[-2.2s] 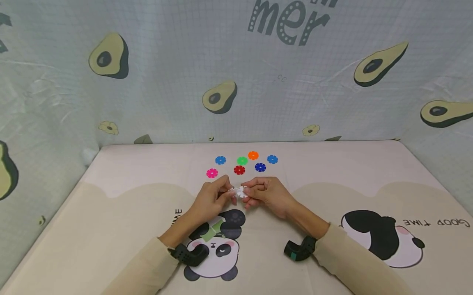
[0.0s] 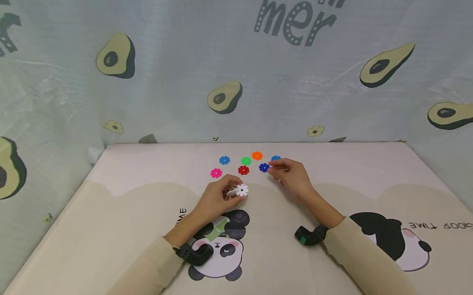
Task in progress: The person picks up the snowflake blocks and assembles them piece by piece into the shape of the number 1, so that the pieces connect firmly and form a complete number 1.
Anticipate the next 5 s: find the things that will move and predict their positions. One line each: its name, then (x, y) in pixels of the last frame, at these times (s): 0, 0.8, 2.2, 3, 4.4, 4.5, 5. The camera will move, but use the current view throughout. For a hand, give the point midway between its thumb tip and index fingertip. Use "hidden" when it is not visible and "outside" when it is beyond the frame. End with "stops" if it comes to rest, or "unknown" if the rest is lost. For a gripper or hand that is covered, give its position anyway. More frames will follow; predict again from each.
dark blue snowflake block: (264, 167) (265, 167) (263, 181) (256, 189) (253, 195) stops
right hand: (265, 168) (262, 168) (262, 180) (254, 189) (250, 195) stops

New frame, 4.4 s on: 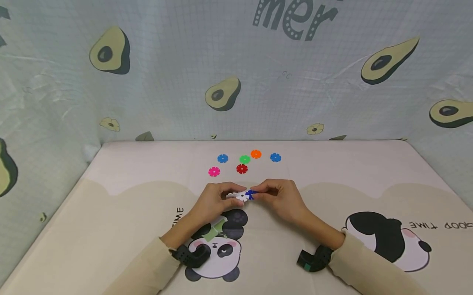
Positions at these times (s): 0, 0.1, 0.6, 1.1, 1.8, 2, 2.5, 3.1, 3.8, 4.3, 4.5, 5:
white snowflake block: (232, 195) (232, 194) (233, 193) (232, 194) (231, 195) (231, 195) (232, 196) (229, 202) (228, 206) stops
white snowflake block: (242, 196) (243, 195) (244, 193) (242, 194) (242, 195) (241, 196) (242, 195) (239, 201) (238, 205) stops
dark blue snowflake block: (251, 194) (251, 193) (253, 192) (251, 193) (251, 193) (251, 194) (252, 194) (249, 199) (249, 204) stops
right hand: (249, 194) (249, 193) (252, 192) (251, 194) (252, 194) (252, 194) (253, 192) (252, 172) (240, 169) stops

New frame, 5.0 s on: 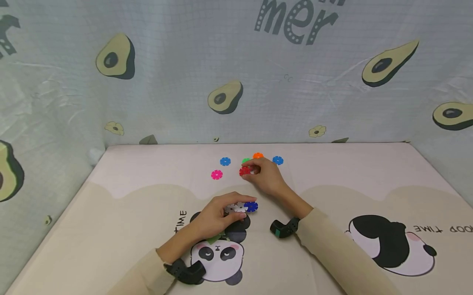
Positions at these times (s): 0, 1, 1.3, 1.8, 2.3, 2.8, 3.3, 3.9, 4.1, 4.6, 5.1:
red snowflake block: (245, 171) (256, 181) (257, 188) (259, 198) (258, 202) (258, 202) (259, 205) (259, 207) (259, 206) (259, 208) (258, 204)
right hand: (240, 171) (252, 180) (253, 187) (255, 196) (256, 200) (255, 201) (255, 204) (255, 206) (255, 206) (253, 208) (254, 204)

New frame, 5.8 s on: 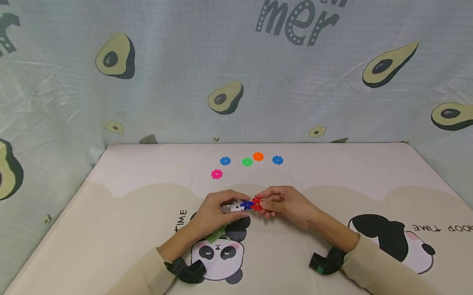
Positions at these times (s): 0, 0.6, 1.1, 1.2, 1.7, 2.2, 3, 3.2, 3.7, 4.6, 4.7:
right hand: (255, 202) (251, 205) (250, 207) (250, 207) (250, 208) (250, 208) (262, 181) (267, 170) (275, 152) (274, 159) (274, 159)

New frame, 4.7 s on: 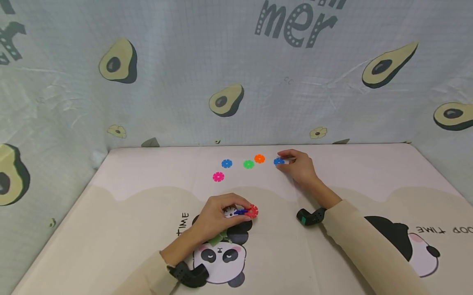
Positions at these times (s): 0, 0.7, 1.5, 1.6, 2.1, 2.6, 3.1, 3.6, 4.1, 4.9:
light blue snowflake block: (279, 161) (282, 163) (279, 173) (278, 177) (273, 190) (268, 200) (265, 206) (263, 209) stops
right hand: (275, 161) (276, 163) (276, 173) (275, 176) (270, 189) (265, 198) (263, 205) (260, 208) (261, 212) (262, 215)

